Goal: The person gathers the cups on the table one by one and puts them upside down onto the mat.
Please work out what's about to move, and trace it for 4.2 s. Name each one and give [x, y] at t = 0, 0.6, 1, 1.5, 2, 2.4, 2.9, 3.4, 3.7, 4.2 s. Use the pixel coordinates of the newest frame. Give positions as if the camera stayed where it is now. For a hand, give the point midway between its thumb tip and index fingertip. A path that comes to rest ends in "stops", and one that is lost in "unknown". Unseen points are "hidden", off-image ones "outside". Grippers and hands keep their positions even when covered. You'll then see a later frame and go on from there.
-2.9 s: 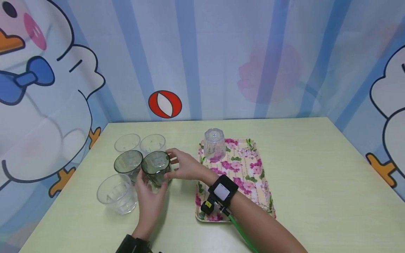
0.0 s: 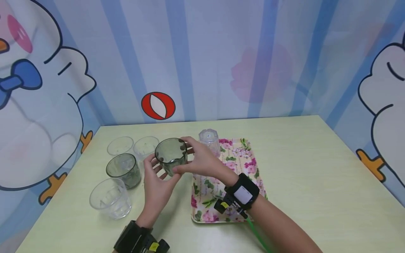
smoky green glass cup: [171, 155] [180, 153] [186, 151] [197, 149] [206, 146] [212, 145] stops
left hand: [172, 158] [180, 157] [186, 155] [195, 152] [203, 151] [208, 149] stops
right hand: [178, 152] [186, 149] [191, 148] [201, 145] [210, 144] [215, 142] stops

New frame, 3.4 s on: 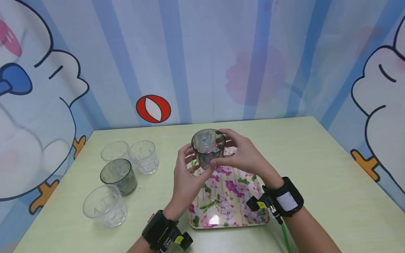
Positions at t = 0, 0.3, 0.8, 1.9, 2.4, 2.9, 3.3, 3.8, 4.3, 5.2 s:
smoky green glass cup: [208, 147] [208, 147] [206, 147] [207, 144] [205, 143] [204, 141] stops
left hand: [204, 152] [204, 152] [206, 153] [199, 149] [198, 147] [195, 146] [193, 145] [191, 144] [189, 143] [188, 142]

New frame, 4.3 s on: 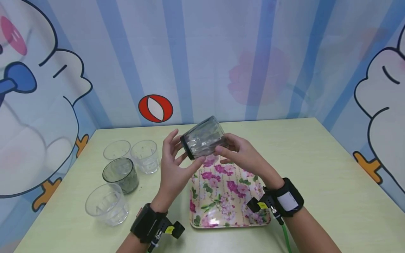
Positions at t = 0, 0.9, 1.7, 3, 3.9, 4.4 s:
smoky green glass cup: [204, 138] [204, 139] [203, 142] [205, 148] [208, 150] [208, 151]
right hand: [214, 144] [212, 143] [208, 148] [214, 144] [206, 143] [205, 148]

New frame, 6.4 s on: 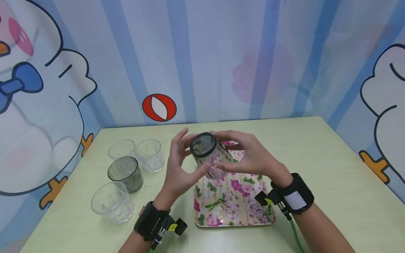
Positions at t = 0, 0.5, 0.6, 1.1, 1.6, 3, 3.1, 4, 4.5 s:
smoky green glass cup: [210, 154] [210, 154] [211, 153] [210, 153] [210, 153] [217, 148] [219, 147] [234, 141] [240, 140]
left hand: [198, 144] [200, 145] [201, 146] [203, 150] [203, 150] [210, 146] [212, 145] [229, 136] [233, 135]
right hand: [214, 148] [216, 149] [216, 148] [217, 148] [216, 148] [221, 142] [222, 142] [236, 134] [241, 134]

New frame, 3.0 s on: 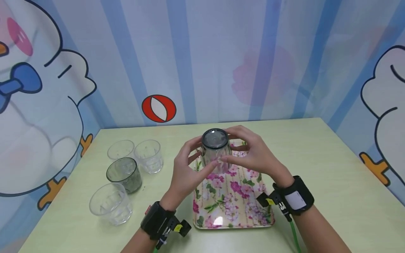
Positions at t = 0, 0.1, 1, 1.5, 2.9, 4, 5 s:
smoky green glass cup: [216, 149] [218, 148] [234, 142] [240, 140] [242, 145] stops
left hand: [209, 148] [211, 146] [228, 137] [233, 137] [232, 141] [233, 142] [230, 143]
right hand: [220, 144] [221, 143] [235, 135] [241, 135] [240, 140] [242, 139] [238, 133]

